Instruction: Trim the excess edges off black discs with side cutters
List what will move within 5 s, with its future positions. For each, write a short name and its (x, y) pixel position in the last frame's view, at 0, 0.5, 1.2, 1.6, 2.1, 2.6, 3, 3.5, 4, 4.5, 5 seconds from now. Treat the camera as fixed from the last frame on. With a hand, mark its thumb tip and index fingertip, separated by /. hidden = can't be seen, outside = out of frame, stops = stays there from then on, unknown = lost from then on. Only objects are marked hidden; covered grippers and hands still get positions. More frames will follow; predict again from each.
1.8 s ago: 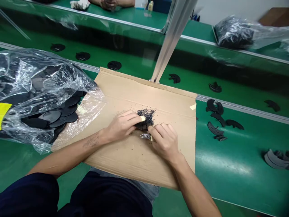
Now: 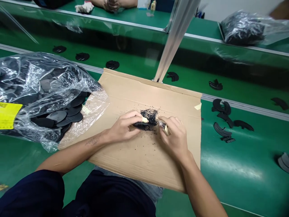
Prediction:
side cutters with cream handles: (164, 127) (161, 132) (155, 136) (158, 131) (155, 128) (154, 131) (168, 132) (162, 131) (173, 127) (167, 128) (163, 128)
black disc with ridged back: (144, 126) (147, 129) (157, 132) (150, 66) (128, 61) stops
curved black plastic piece: (173, 76) (173, 76) (173, 76) (173, 76) (173, 76) (180, 83) (187, 90) (172, 108) (154, 128) (151, 135) (149, 136)
flat black disc: hidden hidden hidden hidden hidden hidden hidden hidden (112, 99) (147, 122) (147, 129)
left hand: (142, 125)/(149, 122) (147, 132)/(149, 123) (149, 123)/(141, 123) (135, 63)/(134, 63) (152, 71)/(150, 72) (184, 88)/(182, 82) (182, 98)/(188, 91) (121, 113)/(120, 113) (102, 97)/(105, 95) (146, 120)/(151, 111) (146, 126)/(158, 119)
right hand: (161, 126)/(155, 118) (153, 128)/(152, 129) (159, 130)/(151, 128) (157, 130)/(159, 124) (161, 131)/(153, 126) (158, 131)/(151, 127) (175, 128)/(168, 119) (161, 127)/(154, 125) (160, 122)/(163, 124) (153, 126)/(156, 125) (150, 126)/(154, 126)

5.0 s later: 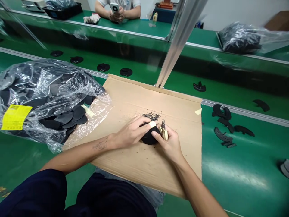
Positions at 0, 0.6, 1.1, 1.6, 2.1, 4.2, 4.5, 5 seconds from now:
side cutters with cream handles: (164, 132) (165, 133) (164, 139) (161, 139) (163, 141) hidden (164, 131) (157, 141)
curved black plastic piece: (150, 140) (150, 137) (149, 132) (149, 134) (151, 135) (148, 123) (147, 126) (147, 128)
flat black disc: (149, 133) (149, 131) (149, 132) (148, 134) (150, 135) (145, 120) (145, 126) (146, 128)
left hand: (148, 130)/(159, 123) (150, 130)/(153, 121) (150, 132)/(154, 127) (150, 134)/(155, 129) (150, 135)/(154, 130) (145, 121)/(149, 118) (146, 126)/(148, 120) (145, 127)/(149, 124)
right hand: (152, 129)/(155, 130) (153, 129)/(156, 130) (153, 133)/(152, 131) (153, 134)/(151, 134) (151, 135)/(151, 135) unknown

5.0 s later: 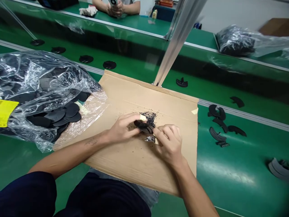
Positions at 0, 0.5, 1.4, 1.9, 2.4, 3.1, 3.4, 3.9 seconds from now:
side cutters with cream handles: (154, 140) (162, 131) (160, 134) (162, 131) (154, 135) (157, 131) (154, 132) (155, 133)
curved black plastic piece: (144, 127) (144, 130) (146, 137) (145, 128) (135, 130) (134, 71) (126, 67) (126, 67)
flat black disc: (143, 127) (144, 130) (146, 139) (145, 129) (135, 131) (133, 71) (126, 67) (126, 67)
left hand: (142, 126)/(147, 123) (140, 125)/(147, 124) (143, 132)/(149, 133) (141, 126)/(146, 124) (146, 127)/(147, 127) (139, 73)/(140, 72) (163, 102)/(154, 100) (183, 82)/(180, 81)
right hand: (156, 132)/(149, 131) (159, 128)/(155, 122) (157, 130)/(152, 126) (159, 130)/(154, 124) (156, 130)/(153, 130) (158, 131)/(159, 131) (158, 133)/(158, 133) (157, 130)/(152, 126)

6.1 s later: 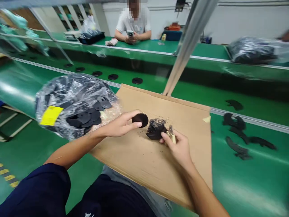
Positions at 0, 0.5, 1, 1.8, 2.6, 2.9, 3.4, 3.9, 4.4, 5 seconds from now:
side cutters with cream handles: (172, 136) (171, 136) (170, 136) (170, 137) (170, 137) (168, 140) (168, 141) (169, 141) (168, 142) (163, 138)
curved black plastic piece: (155, 134) (158, 139) (157, 139) (156, 141) (155, 137) (155, 137) (152, 138) (153, 137) (150, 140) (150, 139)
flat black disc: (140, 120) (152, 128) (151, 130) (154, 131) (154, 131) (155, 133) (152, 134) (152, 133) (150, 136) (149, 135)
left hand: (142, 121)/(143, 121) (152, 130)/(157, 118) (151, 128)/(153, 120) (153, 128)/(153, 121) (152, 128)/(154, 127) (153, 133)/(157, 129) (154, 135)/(157, 130) (155, 136)/(159, 129) (156, 142)/(158, 133) (156, 140)/(157, 134)
right hand: (160, 130)/(163, 138) (161, 131)/(161, 134) (160, 131)/(162, 136) (159, 132)/(160, 132) (160, 133)/(160, 130) (160, 135)/(158, 132) (161, 136)/(157, 133) (159, 135)/(157, 134) (158, 137)/(156, 136) (161, 137)/(157, 131)

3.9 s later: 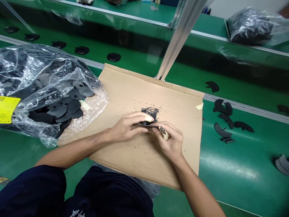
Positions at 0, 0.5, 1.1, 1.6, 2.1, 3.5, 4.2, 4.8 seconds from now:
side cutters with cream handles: (163, 133) (162, 135) (156, 129) (156, 131) (155, 129) (158, 127) (157, 131) (155, 128)
curved black plastic piece: (145, 125) (143, 128) (143, 127) (143, 130) (144, 130) (146, 128) (148, 133) (148, 131)
flat black disc: (144, 125) (142, 129) (142, 128) (142, 130) (144, 130) (146, 129) (148, 133) (147, 131)
left hand: (148, 129)/(153, 121) (149, 135)/(151, 125) (149, 133)/(150, 126) (149, 135)/(150, 128) (150, 133)/(153, 126) (145, 125)/(150, 123) (146, 128)/(151, 129) (145, 129)/(151, 127)
right hand: (153, 127)/(150, 125) (151, 130)/(149, 128) (155, 127)/(150, 122) (154, 127)/(149, 124) (157, 125)/(153, 124) (158, 124)/(154, 117) (158, 126)/(151, 121) (160, 125)/(151, 118)

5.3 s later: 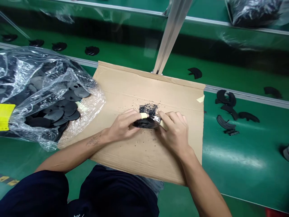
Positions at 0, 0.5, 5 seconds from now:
side cutters with cream handles: (159, 121) (167, 116) (187, 121)
curved black plastic piece: (146, 124) (131, 86) hidden
flat black disc: (145, 124) (131, 86) hidden
curved black plastic piece: (195, 72) (195, 72) (166, 93)
left hand: (143, 123)/(150, 117) (122, 76)/(128, 71) (167, 90)/(163, 90)
right hand: (162, 119)/(155, 112) (166, 114)/(166, 110) unknown

